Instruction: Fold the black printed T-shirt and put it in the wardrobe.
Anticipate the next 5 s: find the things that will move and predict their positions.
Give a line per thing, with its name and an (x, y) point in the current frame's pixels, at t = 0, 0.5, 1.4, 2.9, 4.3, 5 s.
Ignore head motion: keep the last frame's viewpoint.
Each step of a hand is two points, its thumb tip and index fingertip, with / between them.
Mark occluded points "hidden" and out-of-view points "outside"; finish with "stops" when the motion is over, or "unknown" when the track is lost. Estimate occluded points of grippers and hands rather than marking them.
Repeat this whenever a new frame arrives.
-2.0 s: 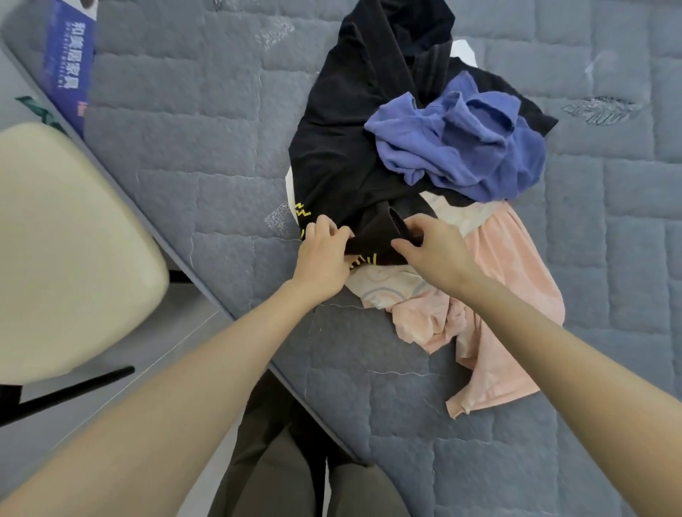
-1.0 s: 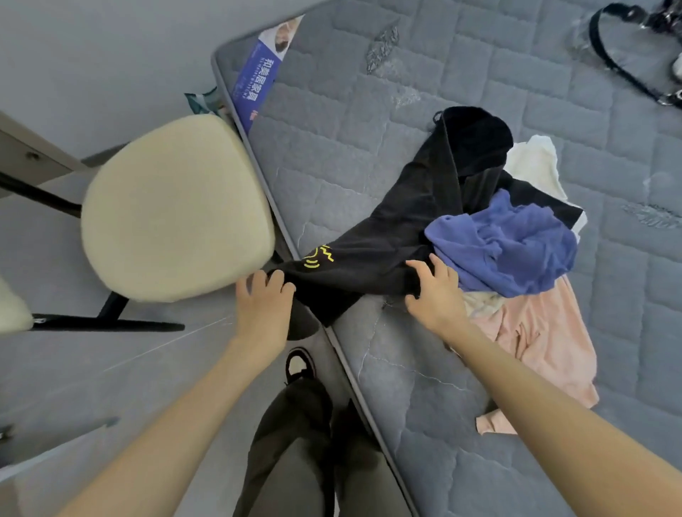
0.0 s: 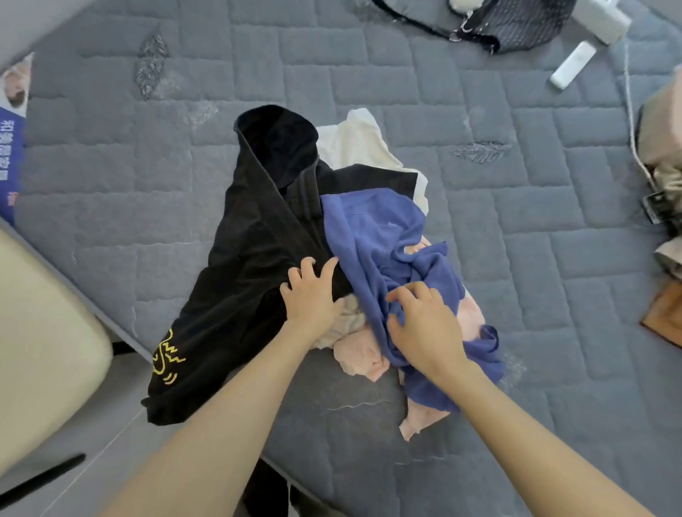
black garment with yellow print: (261, 256) (252, 241) outside hidden hidden hidden
blue printed T-shirt: (405, 272) (304, 280) stops
left hand: (342, 295)/(330, 256) (231, 305)/(218, 312) outside unknown
right hand: (394, 307)/(391, 296) (329, 298)/(305, 256) outside unknown

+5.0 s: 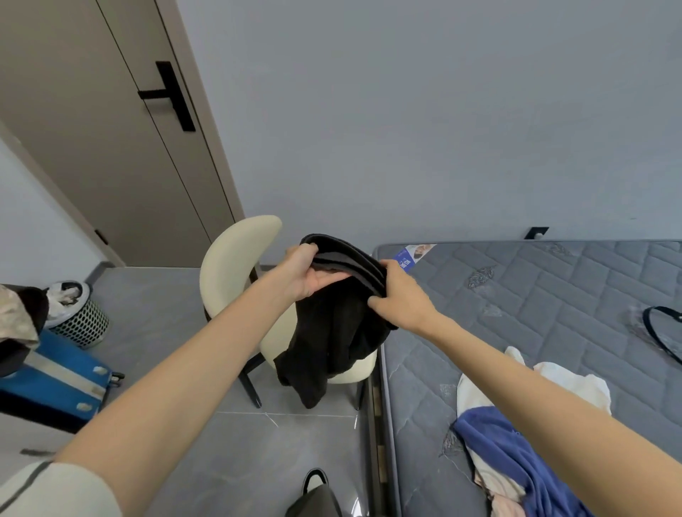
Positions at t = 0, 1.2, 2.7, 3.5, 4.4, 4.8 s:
black garment with yellow print: (336, 314) (305, 205) (325, 303) (328, 316) (324, 308) (323, 315)
left hand: (319, 250)/(329, 253) (284, 167)/(275, 159) (304, 320)/(296, 308) (300, 364)/(322, 337) (313, 305)/(313, 291) (319, 313)/(310, 301)
right hand: (366, 298)/(375, 268) (347, 162)/(336, 149) (344, 313)/(341, 297) (367, 366)/(344, 335) (345, 297)/(341, 287) (331, 313)/(334, 298)

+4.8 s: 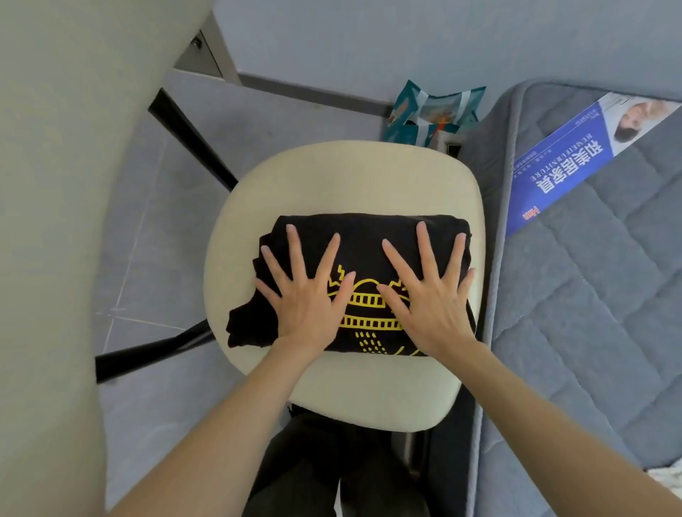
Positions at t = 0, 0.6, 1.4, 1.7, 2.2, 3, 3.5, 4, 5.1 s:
black garment with yellow print: (360, 282) (366, 289) (442, 451) outside hidden hidden hidden hidden hidden
left hand: (351, 274)/(331, 232) (321, 250)/(274, 251) (350, 447)/(293, 402) outside unknown
right hand: (381, 285)/(393, 238) (395, 276)/(455, 227) outside/(660, 409) outside unknown

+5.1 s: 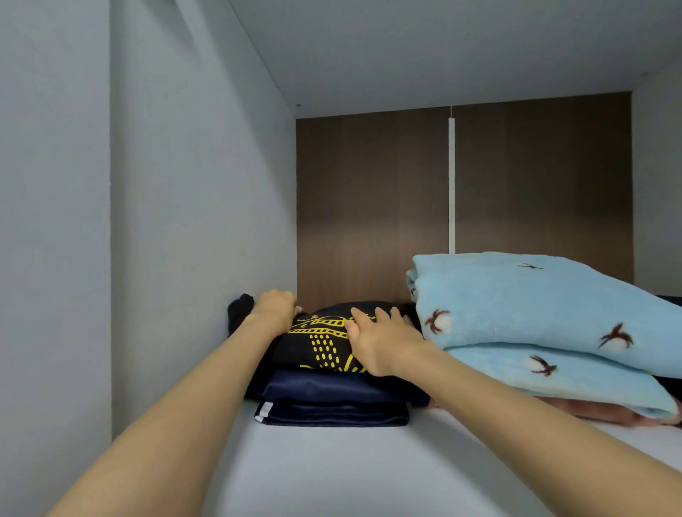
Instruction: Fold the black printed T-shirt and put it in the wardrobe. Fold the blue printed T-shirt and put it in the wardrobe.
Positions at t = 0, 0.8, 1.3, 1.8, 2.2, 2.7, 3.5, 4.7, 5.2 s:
black garment with yellow print: (328, 338) (418, 503) (418, 503) (418, 503) (418, 503) hidden hidden hidden hidden
left hand: (300, 305)/(290, 305) (385, 295)/(380, 255) unknown
right hand: (356, 331)/(358, 306) (501, 343)/(466, 302) unknown

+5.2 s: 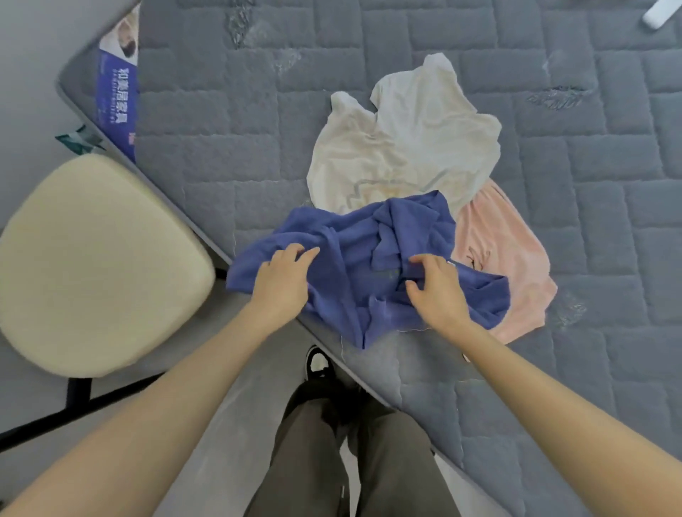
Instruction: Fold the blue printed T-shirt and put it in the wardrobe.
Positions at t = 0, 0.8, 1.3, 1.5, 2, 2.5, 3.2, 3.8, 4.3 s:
blue printed T-shirt: (362, 267) (359, 278) (331, 249) (307, 267) (139, 413) (174, 516) (214, 368) (154, 264) (171, 251)
left hand: (301, 273)/(313, 241) (403, 217)/(399, 212) (238, 256)/(235, 270) (110, 399)/(127, 390) unknown
right hand: (412, 280)/(412, 260) (482, 291)/(489, 284) (388, 275)/(404, 282) (356, 366)/(362, 346) outside unknown

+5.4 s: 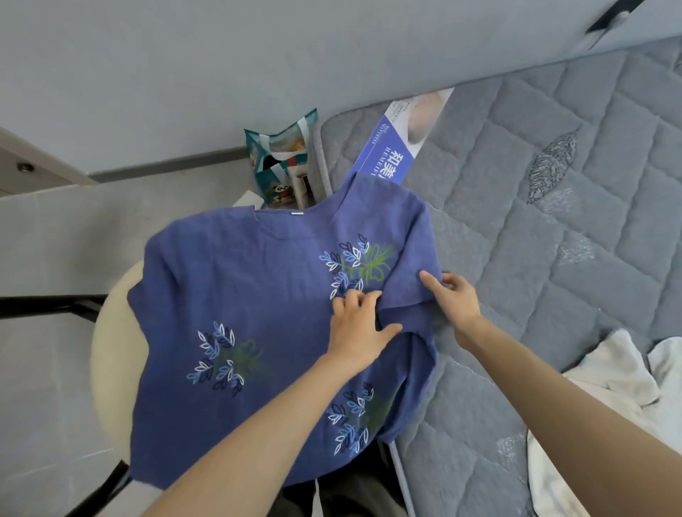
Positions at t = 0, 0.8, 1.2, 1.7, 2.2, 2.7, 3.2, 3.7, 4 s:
blue printed T-shirt: (288, 336) (276, 348) (261, 344) (246, 338) (248, 341) (222, 345) (263, 344) (278, 340) (283, 331)
left hand: (397, 320)/(378, 291) (216, 313)/(219, 304) (139, 311)/(125, 312) (132, 306)/(127, 320) (179, 352)/(178, 350) (123, 339)/(111, 344) (204, 345)/(192, 328) (195, 285)/(198, 255) (233, 247)/(220, 195)
right hand: (419, 273)/(427, 283) (319, 246)/(313, 236) (170, 256)/(165, 240) (183, 258)/(181, 260) (139, 259)/(135, 251) (107, 243)/(102, 242) (240, 248)/(226, 253) (279, 246)/(258, 230) (351, 228)/(342, 175)

